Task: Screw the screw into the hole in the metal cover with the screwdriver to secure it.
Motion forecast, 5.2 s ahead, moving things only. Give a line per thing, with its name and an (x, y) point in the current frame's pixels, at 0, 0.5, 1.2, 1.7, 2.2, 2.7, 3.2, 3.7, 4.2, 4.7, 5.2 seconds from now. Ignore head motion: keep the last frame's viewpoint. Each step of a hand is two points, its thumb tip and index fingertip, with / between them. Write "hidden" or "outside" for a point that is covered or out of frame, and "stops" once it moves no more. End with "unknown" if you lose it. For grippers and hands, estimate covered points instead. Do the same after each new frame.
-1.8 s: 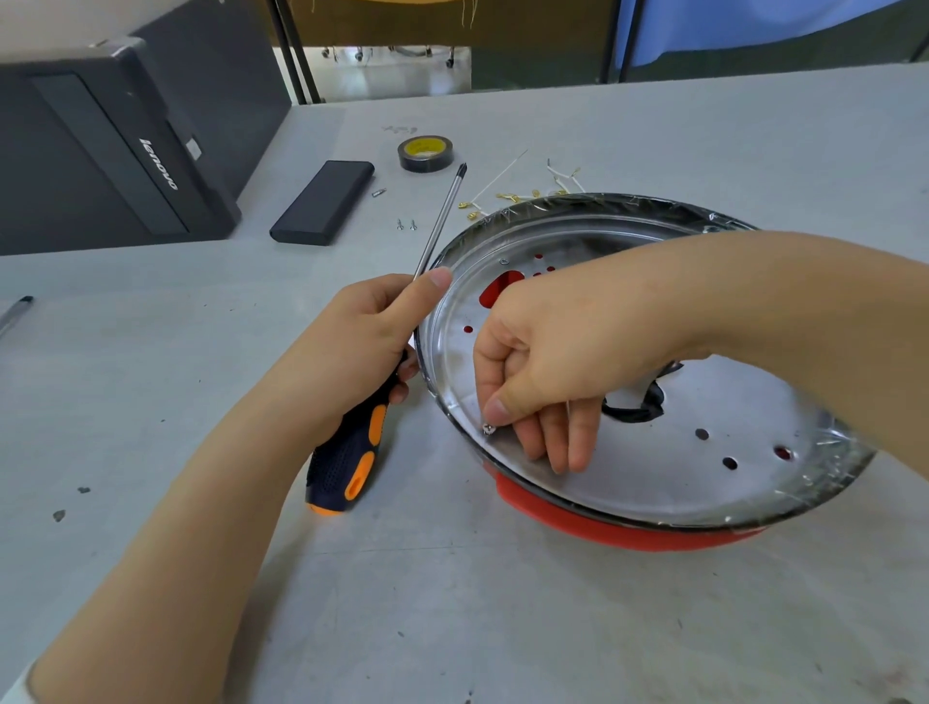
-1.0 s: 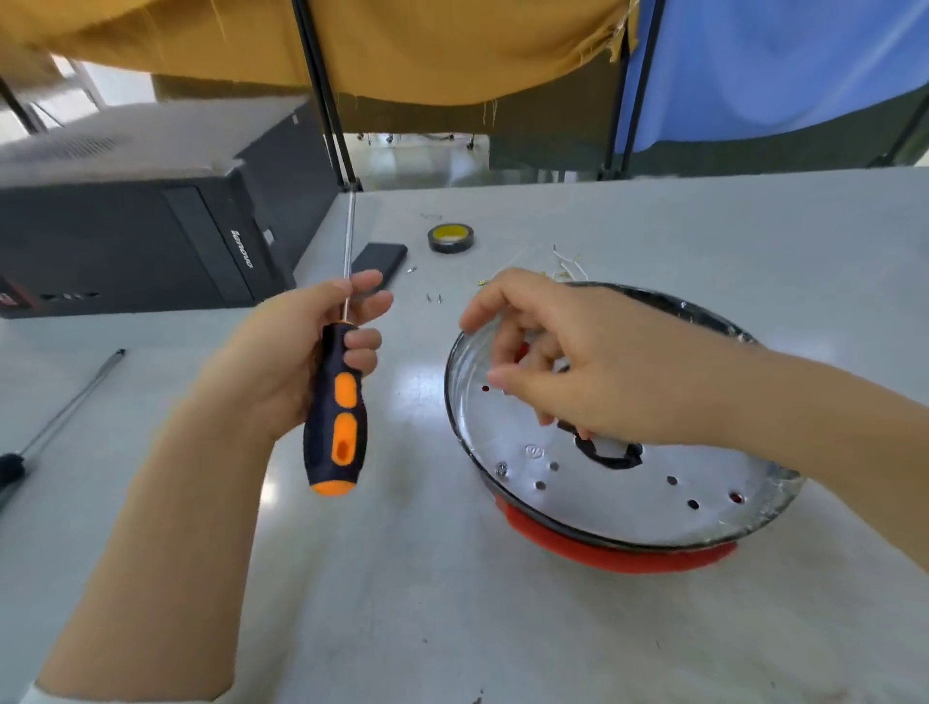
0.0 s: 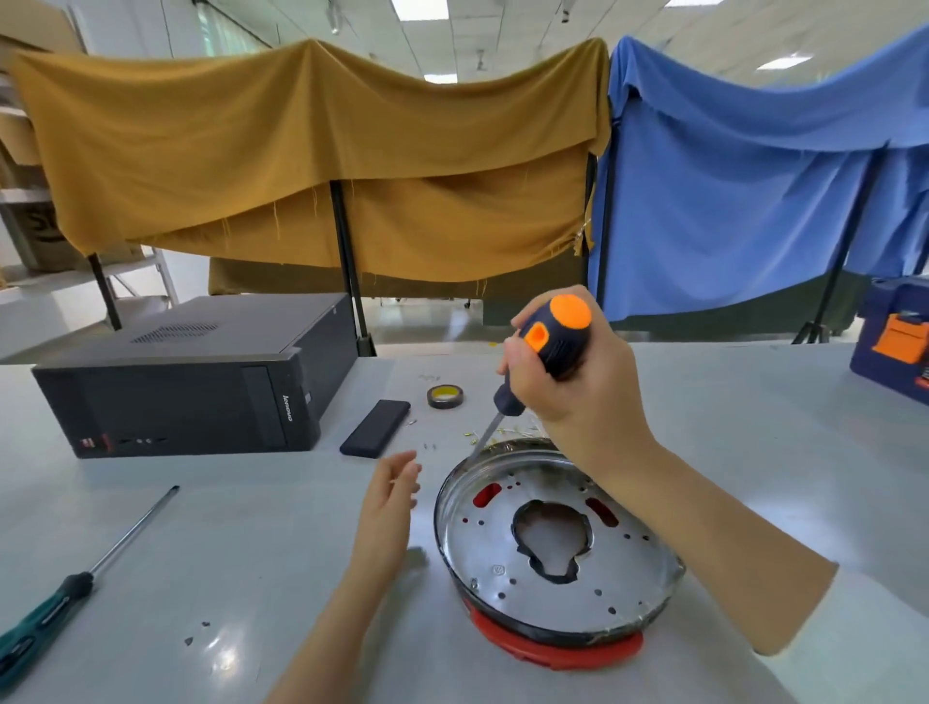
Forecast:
navy and orange screwdriver: (525, 372) (519, 415) (512, 426) stops
left hand: (409, 462)/(420, 453) (431, 495)/(458, 483) (432, 494)/(459, 481) (444, 491)/(456, 475) (473, 564)/(473, 564) (472, 568)/(463, 559) (469, 567)/(458, 552) stops
right hand: (504, 338)/(521, 337) (504, 340)/(520, 357) (496, 347)/(510, 365) (498, 353)/(514, 368) (507, 353)/(519, 369) (505, 352)/(518, 365) (505, 353)/(517, 370) (502, 349)/(517, 367) (508, 351)/(523, 368) stops

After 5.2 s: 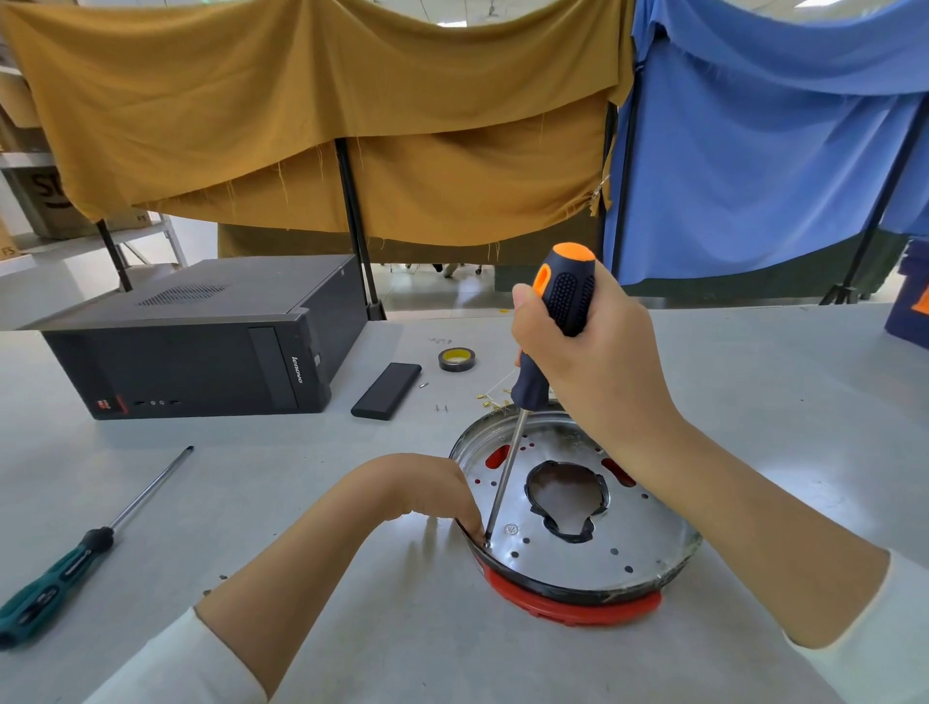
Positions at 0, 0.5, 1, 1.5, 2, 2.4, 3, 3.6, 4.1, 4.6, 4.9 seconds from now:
navy and orange screwdriver: (534, 377) (523, 367) (512, 361) (509, 359) (486, 365) (484, 364) (490, 367) (493, 371) stops
left hand: (480, 524)/(469, 508) (482, 524)/(467, 511) (481, 525)/(466, 514) (479, 456)/(477, 440) (461, 441)/(481, 447) (460, 447)/(481, 466) (454, 449)/(483, 448) stops
right hand: (513, 292)/(545, 315) (484, 294)/(516, 269) (504, 316)/(498, 294) (467, 327)/(490, 260) (465, 315)/(449, 256) (442, 328)/(442, 263) (483, 331)/(450, 273) (472, 335)/(462, 293) (478, 321)/(463, 287) (502, 323)/(458, 277) (475, 312)/(454, 267)

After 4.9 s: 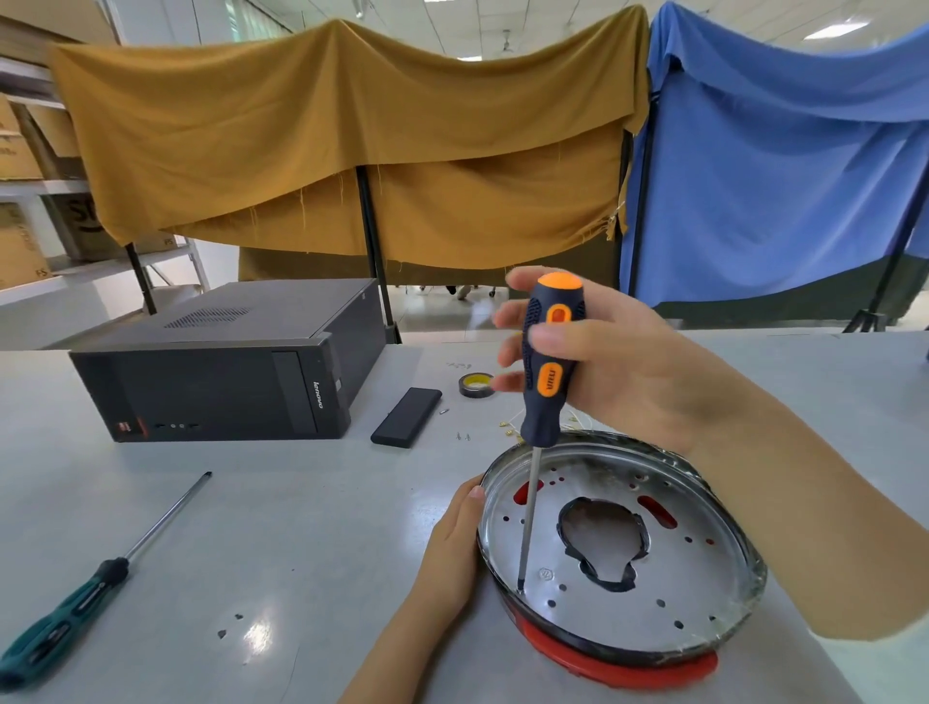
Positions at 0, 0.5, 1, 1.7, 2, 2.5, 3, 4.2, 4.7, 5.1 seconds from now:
right hand: (522, 347)/(497, 299) (515, 358)/(499, 302) (488, 358)/(503, 316) (516, 366)/(471, 322) (488, 350)/(528, 318) (486, 355)/(522, 312) (500, 323)/(516, 315) (497, 327)/(488, 333) (508, 328)/(496, 339) (495, 302)/(495, 320)

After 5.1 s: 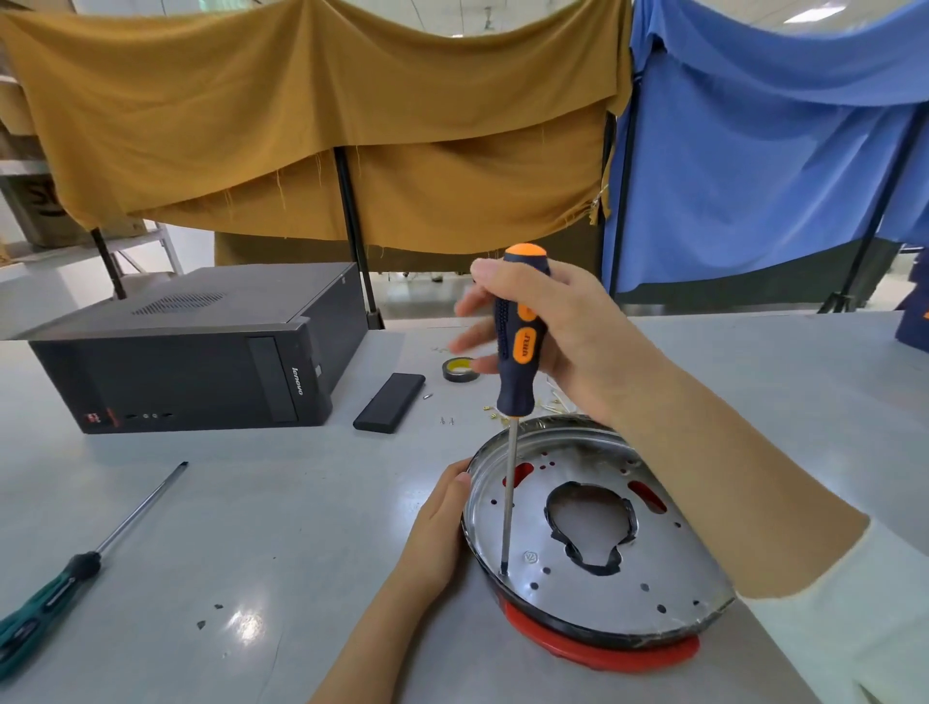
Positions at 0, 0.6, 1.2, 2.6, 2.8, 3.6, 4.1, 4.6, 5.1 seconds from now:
navy and orange screwdriver: (517, 386) (520, 390) (533, 393) (528, 397) (532, 395) (523, 396) (528, 398) (510, 404) (528, 407)
round metal cover with red base: (598, 533) (598, 533) (598, 533) (612, 549) (613, 552) (614, 554) stops
left hand: (467, 469)/(493, 465) (472, 473)/(496, 466) (473, 471)/(503, 465) (479, 537)/(511, 461) (474, 534)/(497, 460) (479, 527)/(500, 462) (477, 531)/(498, 459) (489, 515)/(504, 461) (490, 522)/(501, 457)
right hand: (475, 277)/(476, 296) (489, 263)/(492, 302) (492, 278)/(514, 306) (476, 293)/(509, 312) (491, 267)/(506, 300) (463, 277)/(489, 317) (496, 270)/(510, 309) (456, 294)/(494, 322) (491, 288)/(460, 300)

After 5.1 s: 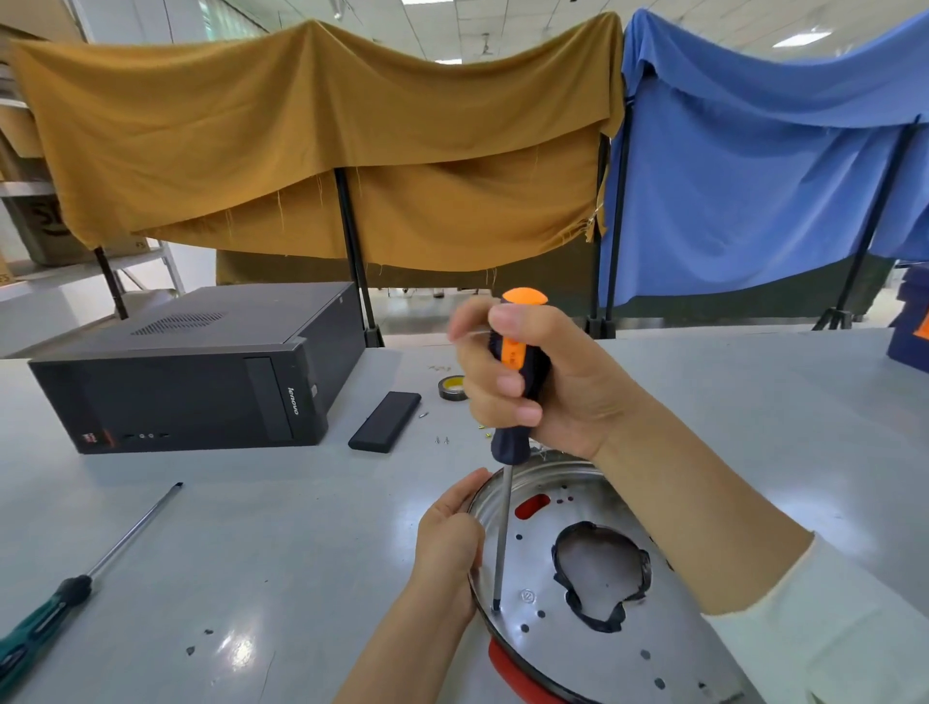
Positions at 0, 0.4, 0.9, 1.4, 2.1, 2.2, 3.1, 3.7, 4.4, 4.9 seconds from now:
navy and orange screwdriver: (511, 434) (525, 426) (506, 424) (504, 428) (487, 438) (491, 433) (536, 362) (653, 342) (571, 439) (555, 488)
left hand: (482, 544)/(494, 478) (466, 553)/(484, 480) (475, 534)/(490, 481) (470, 543)/(477, 480) (480, 528)/(481, 476) (480, 528)/(483, 476) (474, 520)/(492, 479) (501, 457)/(526, 475) (459, 421)/(470, 386) (432, 444)/(426, 426)
right hand: (474, 319)/(445, 330) (518, 290)/(522, 337) (453, 312)/(465, 334) (460, 319)/(473, 344) (426, 332)/(452, 352) (451, 311)/(467, 336) (482, 243)/(514, 275) (699, 246)/(668, 290) (514, 472)/(534, 464) (558, 498)/(539, 478)

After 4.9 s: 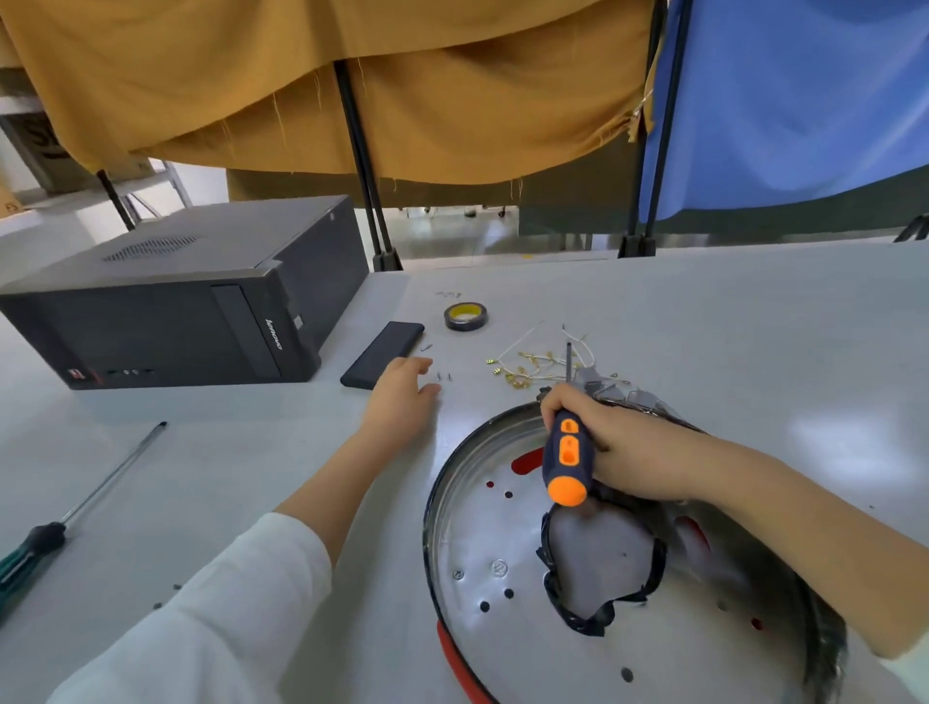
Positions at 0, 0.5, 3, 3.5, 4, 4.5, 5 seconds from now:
navy and orange screwdriver: (568, 443) (567, 454) hidden hidden (550, 583) stops
round metal cover with red base: (624, 566) (620, 574) hidden (613, 601) (594, 610) (594, 610) (615, 604)
small silver screw: (438, 377) (411, 385) hidden hidden hidden (439, 486) (416, 620)
right hand: (571, 453)/(547, 431) (560, 473)/(543, 439) unknown

